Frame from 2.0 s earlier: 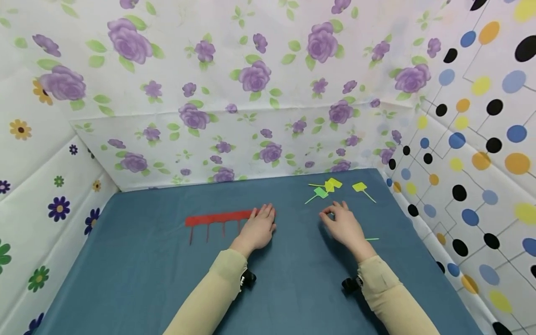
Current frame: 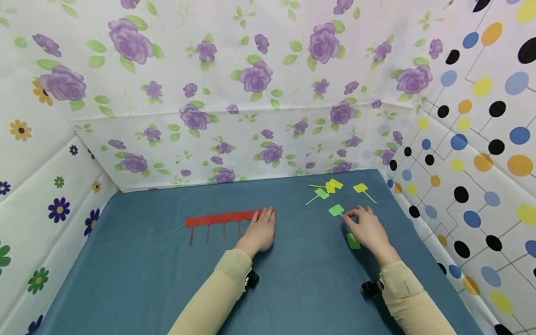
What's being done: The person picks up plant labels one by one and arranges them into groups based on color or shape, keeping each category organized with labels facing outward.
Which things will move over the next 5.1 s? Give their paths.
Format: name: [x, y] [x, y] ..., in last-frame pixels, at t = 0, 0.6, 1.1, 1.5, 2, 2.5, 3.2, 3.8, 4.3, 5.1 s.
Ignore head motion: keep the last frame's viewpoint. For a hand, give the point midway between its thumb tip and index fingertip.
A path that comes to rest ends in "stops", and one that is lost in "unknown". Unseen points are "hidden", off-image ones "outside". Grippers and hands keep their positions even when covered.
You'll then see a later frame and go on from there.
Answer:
right hand: [339, 216] [336, 215] [337, 215] [336, 210] [333, 210] [332, 210] [332, 210] [333, 210] [334, 210] [335, 205]

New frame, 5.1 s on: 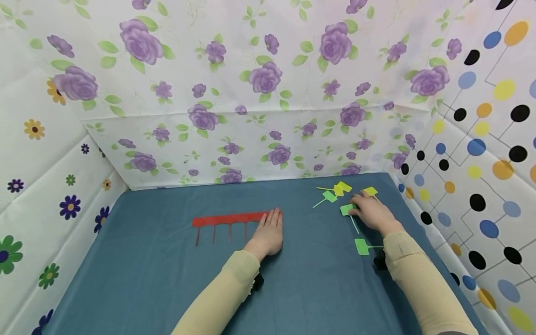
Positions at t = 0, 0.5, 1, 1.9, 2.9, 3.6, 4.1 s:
green plant label: [347, 209] [340, 213] [314, 213] [291, 214] stops
right hand: [344, 209] [339, 211] [316, 211] [292, 208] stops

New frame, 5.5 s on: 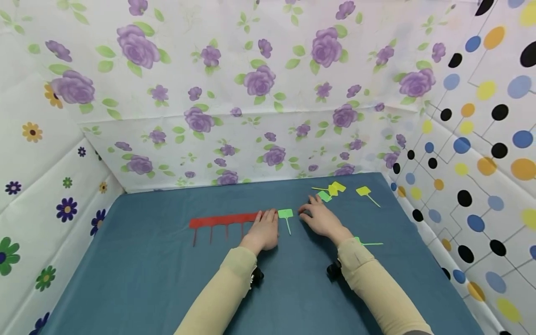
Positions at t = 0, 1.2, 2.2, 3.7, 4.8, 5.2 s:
left hand: [276, 221] [274, 215] [287, 216] [289, 219] unknown
right hand: [295, 213] [337, 224] [351, 237] stops

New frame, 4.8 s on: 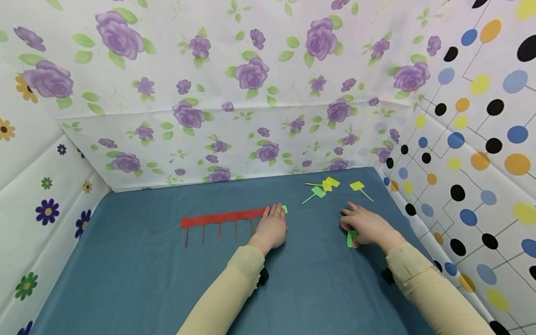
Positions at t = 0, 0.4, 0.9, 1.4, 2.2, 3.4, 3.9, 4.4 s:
green plant label: [352, 238] [351, 238] [354, 228] [325, 208] [296, 209] stops
right hand: [347, 237] [346, 237] [349, 226] [324, 206] [297, 205] [295, 206] [296, 206] [302, 207]

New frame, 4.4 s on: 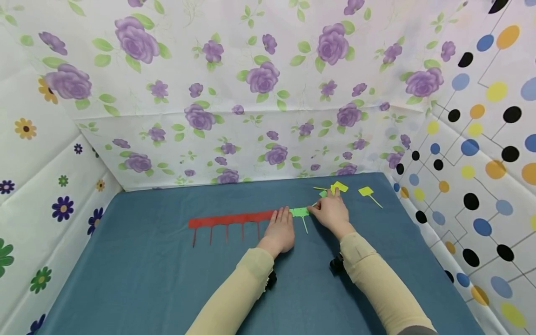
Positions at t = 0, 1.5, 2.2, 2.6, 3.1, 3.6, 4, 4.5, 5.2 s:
green plant label: [323, 195] [323, 195] [325, 195] [325, 195] [325, 195] [325, 194] [325, 195] [333, 194] [341, 206]
right hand: [309, 211] [324, 197] [322, 197] [323, 198] [323, 196] [325, 196] [324, 199] [333, 198] [342, 205]

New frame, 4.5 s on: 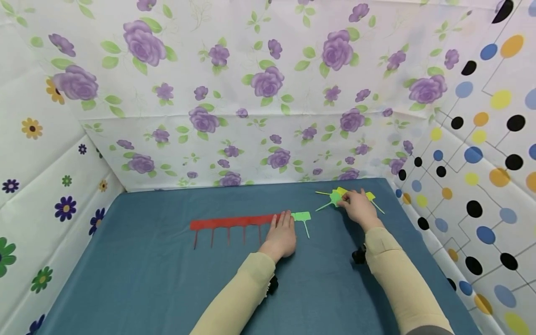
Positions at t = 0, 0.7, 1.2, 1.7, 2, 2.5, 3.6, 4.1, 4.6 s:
green plant label: [336, 198] [343, 211] [338, 213] [323, 213] [320, 214] stops
right hand: [335, 202] [345, 209] [340, 209] [324, 208] [321, 209] stops

